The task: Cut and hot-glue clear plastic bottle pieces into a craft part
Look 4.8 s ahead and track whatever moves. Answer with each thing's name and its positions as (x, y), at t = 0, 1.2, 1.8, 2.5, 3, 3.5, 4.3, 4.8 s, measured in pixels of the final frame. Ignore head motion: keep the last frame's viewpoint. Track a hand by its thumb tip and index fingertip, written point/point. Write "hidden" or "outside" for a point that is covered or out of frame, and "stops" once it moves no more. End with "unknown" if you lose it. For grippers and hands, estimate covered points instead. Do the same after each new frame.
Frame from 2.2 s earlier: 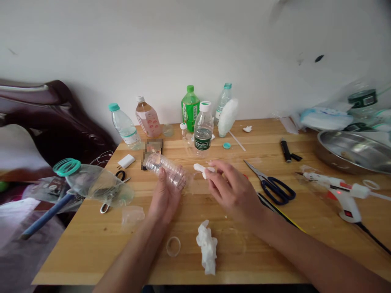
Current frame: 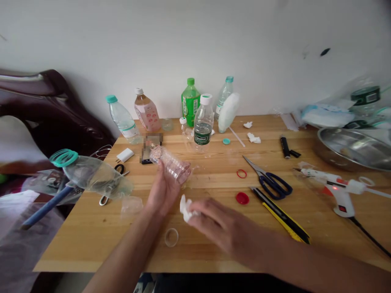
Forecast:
long crumpled white tissue: (187, 210) hidden (205, 186) (192, 184) (189, 192) (205, 197) (193, 191) (188, 193)
left hand: (161, 159)/(179, 157) (167, 159)/(184, 155) (160, 161)/(176, 152) (173, 173)/(170, 161) (167, 169)/(185, 161) (154, 162)/(168, 151) (161, 169)/(179, 161) (162, 168)/(176, 158)
right hand: (201, 224)/(189, 218) (195, 188)/(195, 188) (211, 180)/(206, 179) (186, 171)/(191, 182) (189, 175)/(189, 186) (200, 181)/(197, 181) (197, 180)/(191, 184) (195, 180)/(186, 175)

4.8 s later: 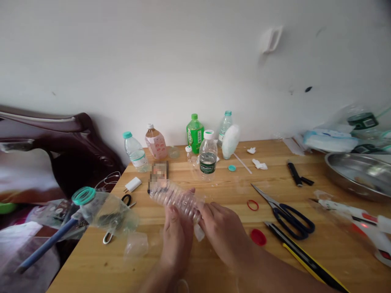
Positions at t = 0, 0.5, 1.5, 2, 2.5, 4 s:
clear ribbed plastic bottle section: (176, 200) (176, 196) (169, 193) (171, 194) (201, 212) (235, 244)
long crumpled white tissue: (199, 230) (198, 231) (223, 188) stops
left hand: (172, 202)/(185, 189) (172, 201)/(184, 191) (160, 193)/(170, 182) (163, 192)/(172, 183) (202, 233)/(189, 199) (240, 257)/(207, 213)
right hand: (205, 213)/(196, 209) (196, 224)/(187, 216) (253, 192)/(237, 190) outside outside (256, 263)/(247, 224)

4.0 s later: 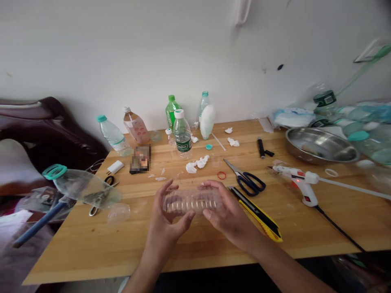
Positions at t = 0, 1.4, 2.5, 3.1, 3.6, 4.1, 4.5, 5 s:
clear ribbed plastic bottle section: (191, 201) (185, 193) (196, 233) (193, 228) (204, 245) (204, 252) (186, 248) (171, 250)
yellow and black utility knife: (258, 215) (258, 215) (258, 215) (257, 231) outside outside (281, 277) (270, 226)
left hand: (192, 209)/(172, 181) (190, 193)/(185, 185) (202, 252)/(204, 217) (202, 240)/(196, 218) (206, 260)/(206, 242) (201, 262)/(205, 241) (192, 269)/(180, 234) (157, 256)/(178, 234)
right hand: (204, 212)/(203, 187) (196, 205)/(198, 183) (224, 238)/(215, 213) (258, 246)/(249, 223) outside/(256, 276) outside/(251, 286) (278, 288)/(268, 250) (276, 234)/(261, 212)

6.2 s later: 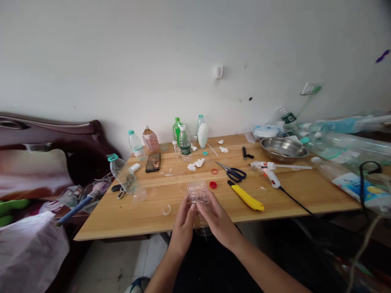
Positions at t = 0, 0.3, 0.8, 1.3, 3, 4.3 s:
clear ribbed plastic bottle section: (199, 208) (194, 206) (194, 215) (195, 201) (196, 216) (188, 208)
left hand: (194, 205)/(193, 193) (198, 204)/(197, 195) (187, 204)/(191, 194) (193, 204)/(191, 187) (184, 206)/(186, 190) (197, 212)/(187, 191)
right hand: (198, 201)/(198, 187) (198, 204)/(197, 193) (198, 203)/(191, 197) (196, 203)/(196, 187) (192, 214)/(192, 188) (197, 224)/(200, 193)

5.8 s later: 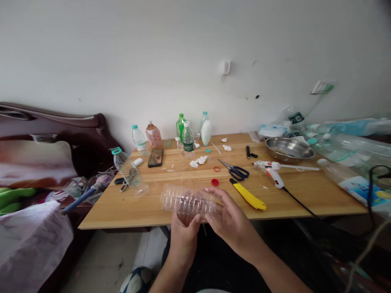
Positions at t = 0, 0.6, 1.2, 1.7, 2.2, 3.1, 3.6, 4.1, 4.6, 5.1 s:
right hand: (206, 215)/(206, 191) (202, 218)/(202, 193) (202, 212)/(203, 191) (206, 217)/(207, 190) (204, 217)/(206, 195) (206, 201)/(200, 193) (198, 215)/(201, 193) (204, 208)/(204, 195) (206, 203)/(202, 196) (201, 209)/(199, 197)

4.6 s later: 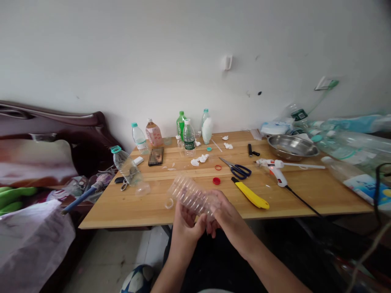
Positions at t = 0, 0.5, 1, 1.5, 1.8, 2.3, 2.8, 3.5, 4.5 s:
clear ribbed plastic bottle section: (194, 199) (193, 199) (192, 197) (187, 197) (184, 200) (193, 199) (202, 201) (199, 190) (205, 205)
yellow and black utility knife: (251, 195) (251, 195) (251, 195) (251, 195) (251, 195) (251, 195) (251, 195) (246, 187) (232, 232)
left hand: (207, 213)/(193, 192) (204, 210)/(188, 188) (203, 209)/(182, 187) (190, 204)/(184, 190) (192, 207)/(188, 197) (193, 216)/(182, 188) (211, 212)/(211, 193) (209, 199)/(206, 181) (208, 213)/(206, 199)
right hand: (208, 204)/(203, 196) (202, 210)/(200, 197) (202, 211)/(202, 194) (197, 215)/(199, 192) (197, 219)/(198, 195) (216, 214)/(206, 191) (217, 213)/(212, 191) (239, 185)/(243, 181) (236, 252)/(234, 223)

